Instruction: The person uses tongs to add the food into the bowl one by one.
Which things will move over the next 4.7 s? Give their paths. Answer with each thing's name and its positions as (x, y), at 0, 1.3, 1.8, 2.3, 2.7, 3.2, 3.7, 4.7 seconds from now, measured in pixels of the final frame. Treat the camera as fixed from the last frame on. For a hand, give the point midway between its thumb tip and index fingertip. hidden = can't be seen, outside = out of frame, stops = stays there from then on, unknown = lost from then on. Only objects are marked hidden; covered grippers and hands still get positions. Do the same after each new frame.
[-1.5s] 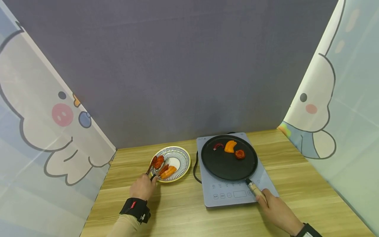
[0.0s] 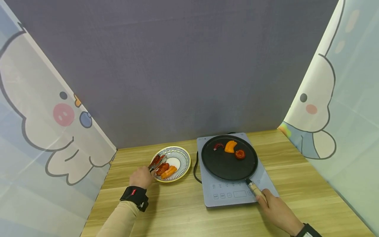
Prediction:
metal tongs with black grips: (154, 167) (155, 167) (154, 167) (154, 167) (153, 165) (159, 162) (168, 161) (176, 164)
reddish-brown chicken wing: (160, 160) (161, 158) (161, 158) (160, 157) (160, 156) (168, 151) (178, 150) (187, 153)
left hand: (148, 178) (149, 178) (148, 178) (148, 178) (147, 177) (154, 174) (162, 172) (172, 175)

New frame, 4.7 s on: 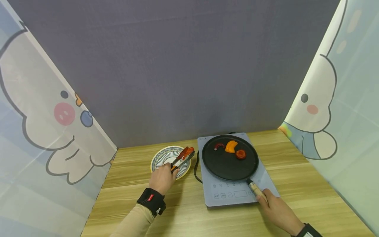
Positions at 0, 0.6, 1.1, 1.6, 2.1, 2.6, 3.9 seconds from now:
metal tongs with black grips: (177, 163) (181, 163) (186, 163) (190, 164) (196, 164) (199, 164) (207, 163)
reddish-brown chicken wing: (188, 153) (193, 152) (197, 152) (202, 152) (207, 153) (211, 153) (218, 154)
left hand: (173, 175) (177, 174) (181, 174) (185, 175) (191, 175) (195, 174) (204, 173)

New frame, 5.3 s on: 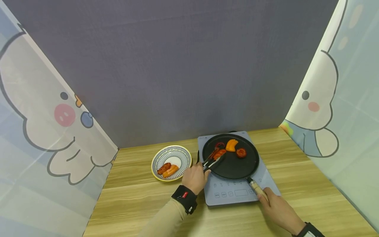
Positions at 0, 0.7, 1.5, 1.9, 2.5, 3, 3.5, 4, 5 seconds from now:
metal tongs with black grips: (209, 164) (209, 164) (207, 166) (206, 169) (201, 171) (193, 173) (184, 175) (177, 176) (168, 179)
left hand: (205, 174) (206, 173) (204, 174) (203, 178) (197, 179) (188, 181) (180, 183) (173, 184) (162, 188)

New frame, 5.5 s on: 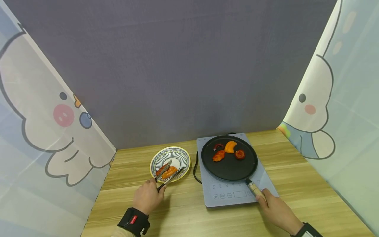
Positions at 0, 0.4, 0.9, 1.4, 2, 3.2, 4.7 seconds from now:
orange pork belly strip: (169, 172) (169, 172) (170, 172) (171, 171) (173, 170) (174, 169) (179, 164)

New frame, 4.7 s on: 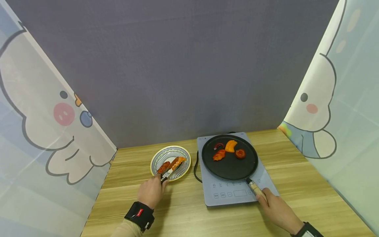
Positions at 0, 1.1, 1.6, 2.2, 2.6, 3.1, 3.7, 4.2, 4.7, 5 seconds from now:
metal tongs with black grips: (167, 174) (183, 174) (190, 175) (204, 174) (208, 175) (216, 175) (223, 176) (226, 175) stops
orange pork belly strip: (179, 163) (197, 161) (205, 162) (218, 164) (223, 165) (230, 166) (236, 166) stops
left hand: (161, 186) (178, 186) (186, 186) (198, 186) (203, 185) (211, 186) (218, 186) (221, 185) stops

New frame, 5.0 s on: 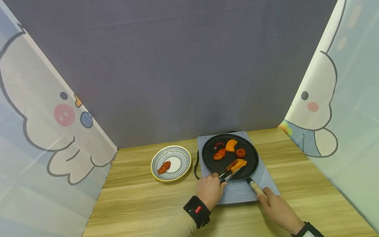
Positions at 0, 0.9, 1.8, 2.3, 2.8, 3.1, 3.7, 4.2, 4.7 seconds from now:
metal tongs with black grips: (227, 175) (226, 177) (218, 179) (211, 179) (202, 177) (198, 177) (191, 178) (184, 178) (180, 181)
left hand: (222, 187) (223, 187) (216, 188) (208, 186) (199, 185) (195, 185) (188, 186) (181, 186) (175, 190)

